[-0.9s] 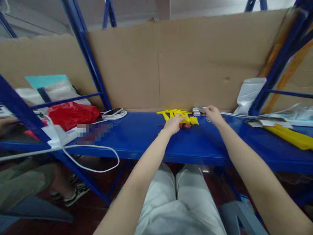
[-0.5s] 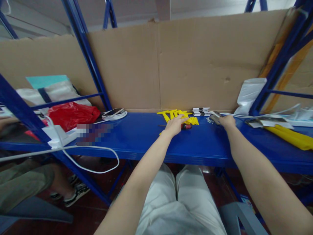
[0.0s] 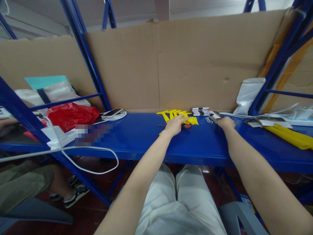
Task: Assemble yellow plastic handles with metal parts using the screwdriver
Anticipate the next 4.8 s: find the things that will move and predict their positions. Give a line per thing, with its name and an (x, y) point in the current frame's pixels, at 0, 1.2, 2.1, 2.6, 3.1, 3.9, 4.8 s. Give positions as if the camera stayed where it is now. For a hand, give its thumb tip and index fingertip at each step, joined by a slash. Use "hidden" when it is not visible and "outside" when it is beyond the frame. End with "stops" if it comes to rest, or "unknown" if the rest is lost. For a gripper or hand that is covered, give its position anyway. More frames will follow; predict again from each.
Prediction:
yellow plastic T-shaped handle: hidden hidden hidden hidden hidden (187, 118) (195, 109)
small yellow plastic clamp strip: hidden (193, 118) (201, 114) (194, 120) (194, 120) hidden hidden
left hand: (178, 123)/(189, 118) (182, 125)/(192, 120) (182, 125)/(191, 118) (182, 124)/(190, 118) (182, 124)/(190, 117) (179, 122)/(186, 113) (185, 123)/(189, 111)
right hand: (210, 118)/(219, 119) (193, 118)/(188, 115) (200, 115)/(199, 114) (199, 120)/(196, 120) (197, 121)/(194, 120) (186, 119)/(183, 116) (205, 103)/(203, 102)

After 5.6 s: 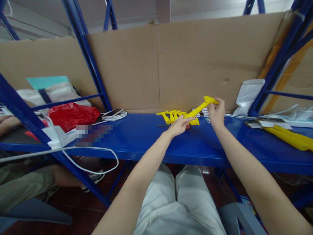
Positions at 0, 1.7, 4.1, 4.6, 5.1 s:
yellow plastic scraper handle: hidden hidden hidden (285, 131) (251, 117)
yellow plastic T-shaped handle: (198, 109) (164, 114) stops
metal blade in white paper sleeve: hidden hidden (269, 123) (269, 123) (239, 112)
left hand: (188, 121)/(194, 119) (169, 118)/(165, 117) (166, 124)/(166, 122) stops
right hand: (209, 103)/(211, 95) (195, 114)/(193, 106) unknown

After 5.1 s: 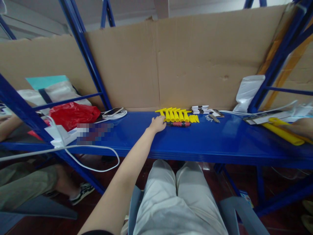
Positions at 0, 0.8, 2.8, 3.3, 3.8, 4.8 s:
yellow plastic scraper handle: (250, 114) (195, 94) (173, 120) (176, 122) (177, 123) (172, 125)
metal blade in white paper sleeve: (239, 109) (189, 90) (208, 102) (211, 108) (213, 112) (214, 112)
left hand: (164, 122)/(166, 119) (193, 107)/(190, 100) (167, 112)/(165, 110) (170, 114)/(168, 110) (173, 114)/(172, 110) (178, 113)/(182, 113)

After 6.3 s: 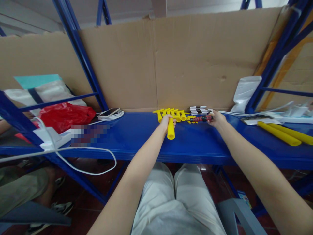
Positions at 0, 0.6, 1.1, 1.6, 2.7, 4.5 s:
yellow plastic scraper handle: (171, 127) (171, 127) (173, 130) (175, 131) (175, 129) (172, 129)
right hand: (208, 111)/(210, 112) (204, 113)/(208, 110) (208, 109)/(211, 105) (200, 111)/(203, 108) (205, 105)/(207, 107) unknown

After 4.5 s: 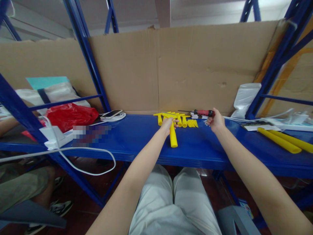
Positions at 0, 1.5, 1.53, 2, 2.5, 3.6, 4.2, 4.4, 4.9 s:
left hand: (173, 118)/(175, 116) (178, 117)/(176, 116) stops

